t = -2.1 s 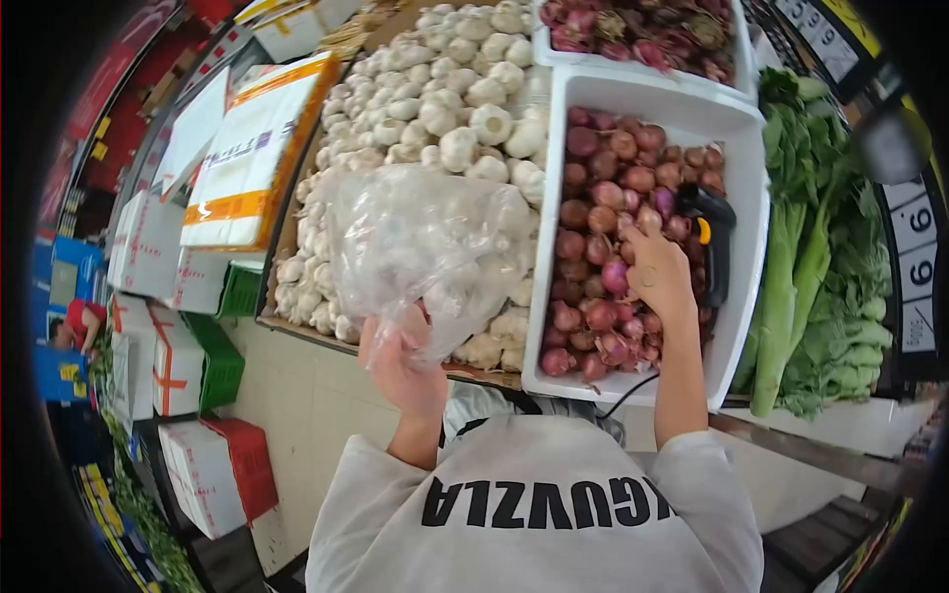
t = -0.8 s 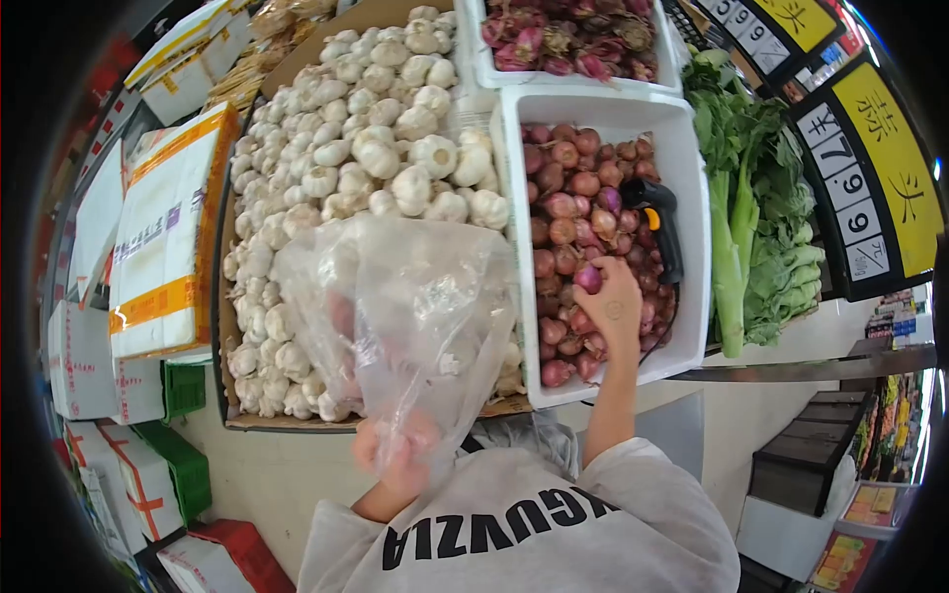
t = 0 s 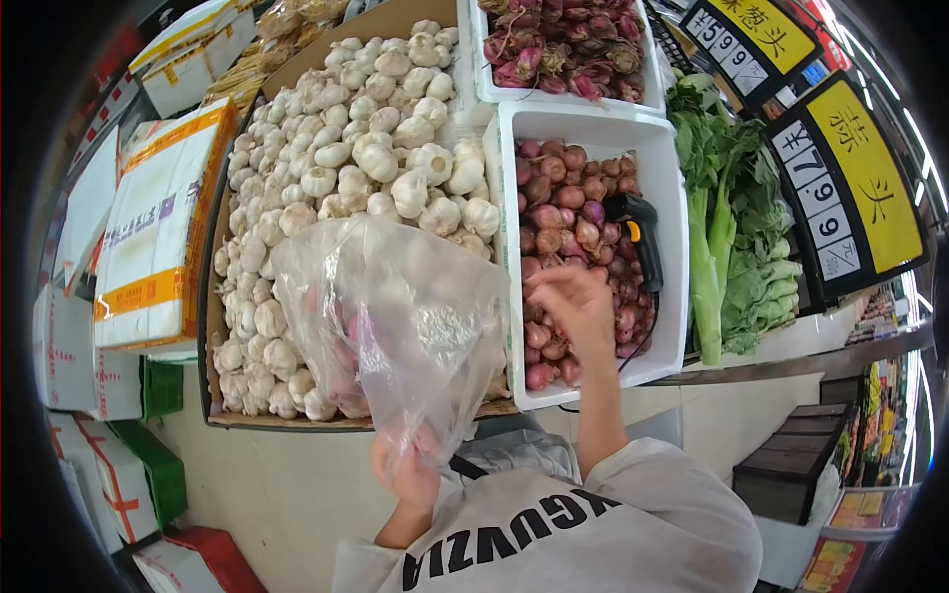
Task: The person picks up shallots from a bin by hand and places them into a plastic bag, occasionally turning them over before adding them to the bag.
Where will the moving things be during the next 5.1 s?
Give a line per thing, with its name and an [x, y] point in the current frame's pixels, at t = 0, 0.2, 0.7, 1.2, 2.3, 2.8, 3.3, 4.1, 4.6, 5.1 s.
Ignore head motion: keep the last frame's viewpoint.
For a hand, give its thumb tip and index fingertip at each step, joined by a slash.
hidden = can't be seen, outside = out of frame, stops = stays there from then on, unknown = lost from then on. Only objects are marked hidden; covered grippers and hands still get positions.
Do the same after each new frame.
clear plastic bag: [393, 319] [411, 319] [450, 315] [452, 329] [465, 320] [465, 332] stops
dark red shallot: [529, 268] [529, 269] [488, 328] hidden hidden hidden hidden hidden hidden hidden
reddish-brown shallot: [547, 242] [547, 242] [547, 242] hidden [476, 313] hidden hidden hidden hidden hidden
left hand: [401, 440]/[417, 448] [421, 434]/[428, 431] [470, 431]/[474, 422] [458, 456]/[473, 451] [483, 410]/[489, 406] [481, 434]/[486, 425] [468, 437]/[465, 416] [487, 434]/[492, 428] [476, 426]/[483, 421] [468, 431]/[483, 434]
right hand: [534, 294]/[534, 272] [530, 280]/[532, 254] [488, 353]/[474, 328] [567, 258]/[563, 246] [472, 342]/[455, 318] [561, 259]/[562, 241] [553, 275]/[552, 260] [549, 242]/[542, 229] [548, 226]/[555, 203] [578, 204]/[559, 197]

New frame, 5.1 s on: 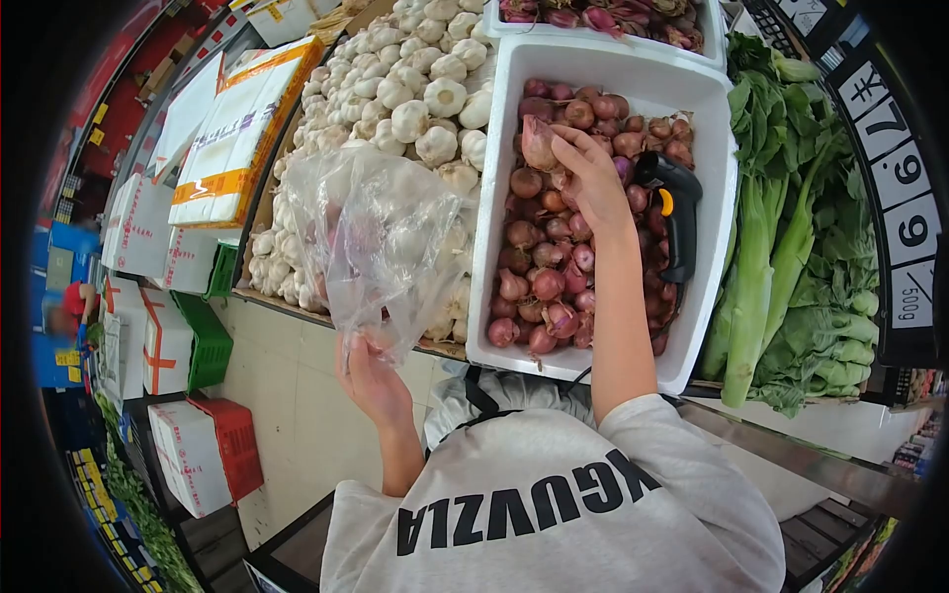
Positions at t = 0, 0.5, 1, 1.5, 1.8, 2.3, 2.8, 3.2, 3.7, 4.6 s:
pale pink shallot: [538, 144] [444, 279] hidden hidden hidden hidden hidden hidden hidden hidden
pink-purple shallot: hidden hidden hidden hidden hidden hidden hidden [630, 309] [597, 312] [409, 257]
left hand: [353, 337]/[367, 347] [348, 339]/[357, 334] [373, 347]/[379, 344] [361, 335]/[368, 337] [352, 332]/[360, 342] [371, 328]/[381, 324] [395, 303]/[397, 290] [378, 303]/[396, 315] [377, 317]/[396, 326] [358, 339]/[378, 358]
right hand: [557, 139]/[548, 132] [453, 279]/[443, 268] [440, 229]/[430, 224] [540, 116]/[533, 96] [525, 113]/[529, 91] [485, 132]/[479, 121] [630, 232]/[631, 222] [621, 333]/[636, 316] [589, 334]/[600, 292] [387, 266]/[390, 243]

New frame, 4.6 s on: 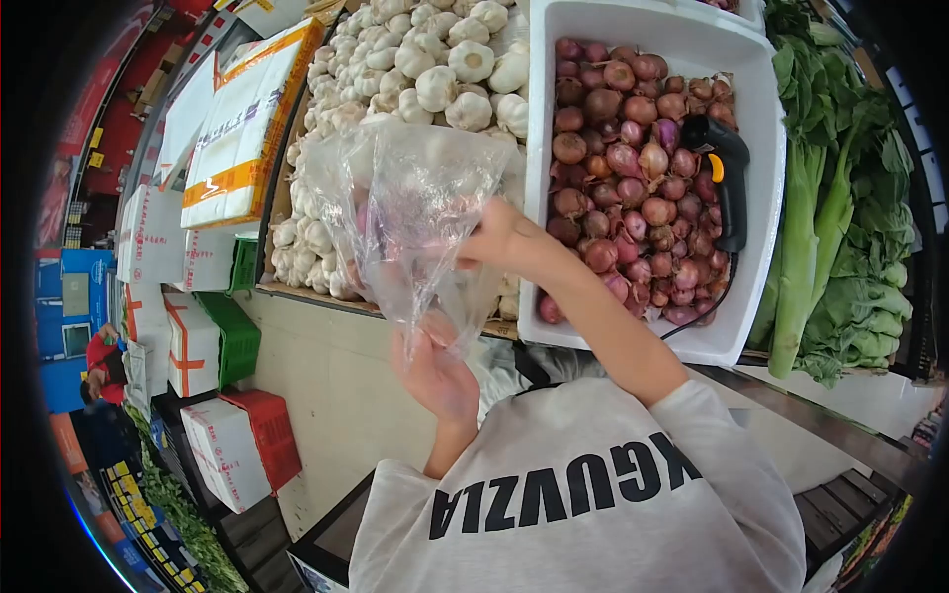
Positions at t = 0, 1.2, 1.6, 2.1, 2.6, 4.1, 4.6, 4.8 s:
clear plastic bag: [411, 225] [411, 188] [403, 216] [397, 226] [400, 220] [422, 210] [426, 199] [417, 207]
copper-pink shallot: hidden hidden [563, 147] [562, 139] [488, 178] [436, 199] [431, 194] [426, 193]
left hand: [407, 334]/[430, 352] [385, 204]/[404, 209] [416, 304]/[423, 306] [426, 298]/[382, 241] [393, 300]/[380, 301] [388, 273]/[393, 261] [347, 244]/[375, 214] [311, 258]/[339, 230]
right hand: [431, 249]/[429, 222] [581, 152]/[586, 130] [567, 163]/[565, 132] [549, 151]/[548, 113] [505, 162]/[468, 155] [574, 111]/[547, 77] [568, 145]/[565, 138] [567, 149]/[565, 140]

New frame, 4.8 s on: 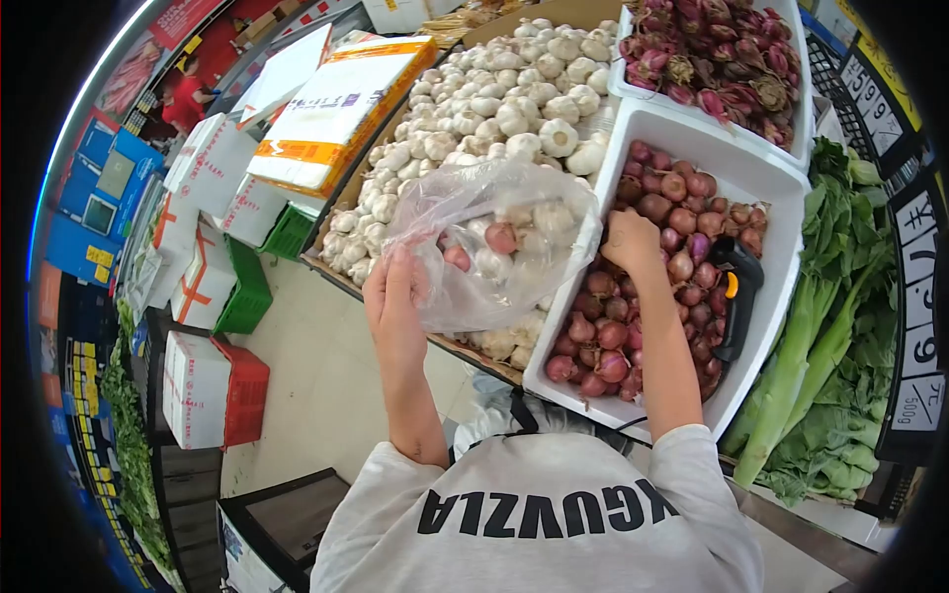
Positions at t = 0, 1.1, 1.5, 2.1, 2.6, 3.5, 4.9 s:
clear plastic bag: [492, 245] [503, 248] [492, 249] [470, 251] [473, 254] [527, 239] [481, 253]
copper-pink shallot: [503, 237] [512, 239] [496, 242] [483, 253] [483, 256] [527, 242] hidden
reddish shallot: hidden hidden hidden hidden hidden [690, 255] [495, 211]
left hand: [398, 250]/[426, 238] [422, 267]/[435, 246] [432, 271]/[435, 237] [446, 274]/[461, 253] [439, 274]/[462, 258] [464, 258]/[482, 241] [434, 276]/[461, 258]
right hand: [613, 238]/[614, 230] [668, 196]/[667, 180] [655, 222]/[646, 198] [546, 288]/[534, 253] [541, 239]/[537, 217] [669, 279]/[683, 247] [475, 212]/[477, 209]

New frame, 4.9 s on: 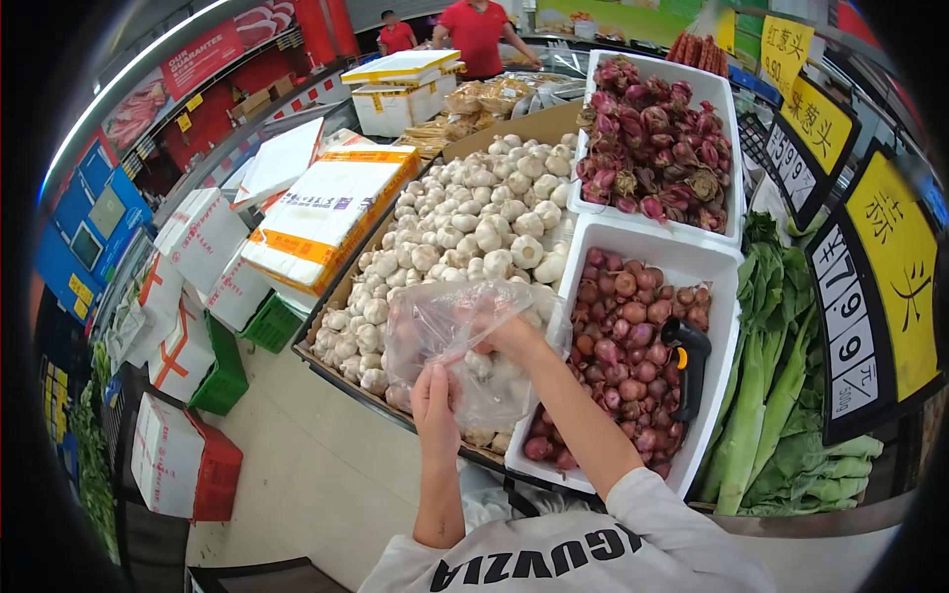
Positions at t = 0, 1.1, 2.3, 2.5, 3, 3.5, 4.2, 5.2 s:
clear plastic bag: [472, 348] [445, 318] [444, 289] [432, 284] [461, 290] [461, 287] [432, 283] [466, 304]
copper-pink shallot: hidden hidden [451, 284] [446, 277] [465, 291] [463, 291] hidden [472, 305]
pink shallot: hidden hidden [614, 275] [513, 320] [455, 278] [454, 277] hidden [463, 290]
left hand: [435, 366]/[455, 352] [383, 296]/[403, 288] [409, 272]/[402, 300] [391, 270]/[397, 294] [417, 283]/[420, 301] [423, 281]/[423, 277] [434, 284]/[427, 295] [413, 286]/[418, 300]
right hand: [462, 317]/[462, 314] [440, 298]/[430, 281] [605, 288]/[618, 265] [513, 340]/[514, 309] [595, 312]/[596, 298] [576, 335]/[578, 315] [515, 323]/[525, 298] [581, 333]/[590, 308]

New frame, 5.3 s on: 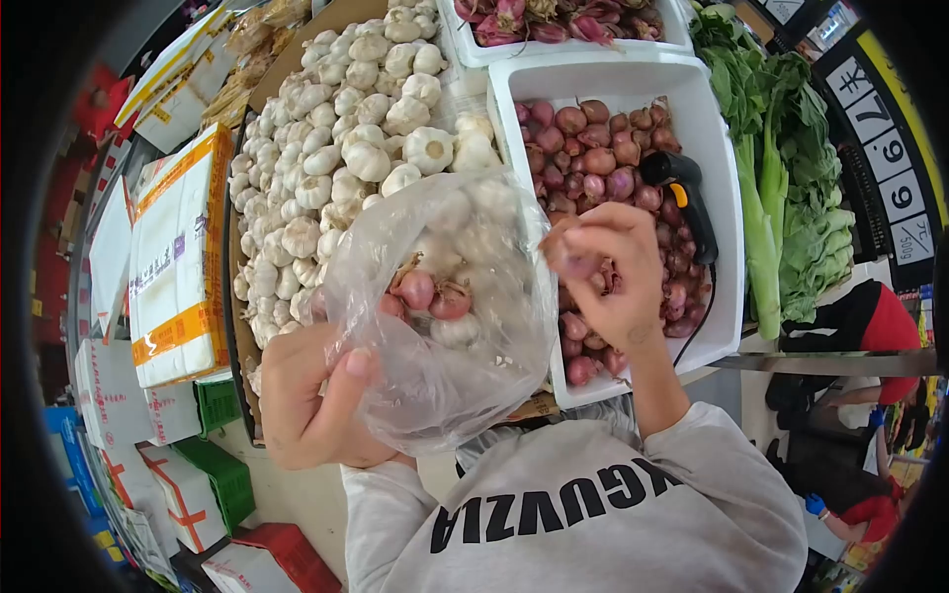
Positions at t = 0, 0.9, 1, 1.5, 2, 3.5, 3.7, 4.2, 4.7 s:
clear plastic bag: [437, 307] [462, 300] [460, 302] [469, 301] [462, 307] [431, 332] [433, 334] [457, 351] [469, 338]
copper-pink shallot: [449, 301] [477, 299] [480, 299] [494, 298] [492, 300] [455, 323] [458, 319] [501, 318] [502, 316]
pink shallot: [417, 289] [443, 286] [446, 286] [460, 284] [457, 286] [423, 309] [425, 309] [468, 303] [468, 301]
round pink shallot: [572, 252] [409, 283] [377, 289] [397, 273] [392, 277] hidden hidden hidden hidden
left hand: [336, 350]/[359, 359] [360, 356]/[369, 354] [352, 359]/[369, 362] [352, 347]/[376, 370] [335, 354]/[366, 371] [335, 387]/[348, 391] [372, 414]/[376, 412] [328, 426]/[378, 421] [365, 412]/[405, 396]
right hand: [575, 260]/[577, 235] [420, 305]/[408, 264] [400, 320]/[383, 278] [658, 254]/[658, 234] [657, 252]/[655, 218] [626, 264]/[638, 246] [632, 264]/[634, 237] [591, 274]/[584, 256] [607, 326]/[619, 297]

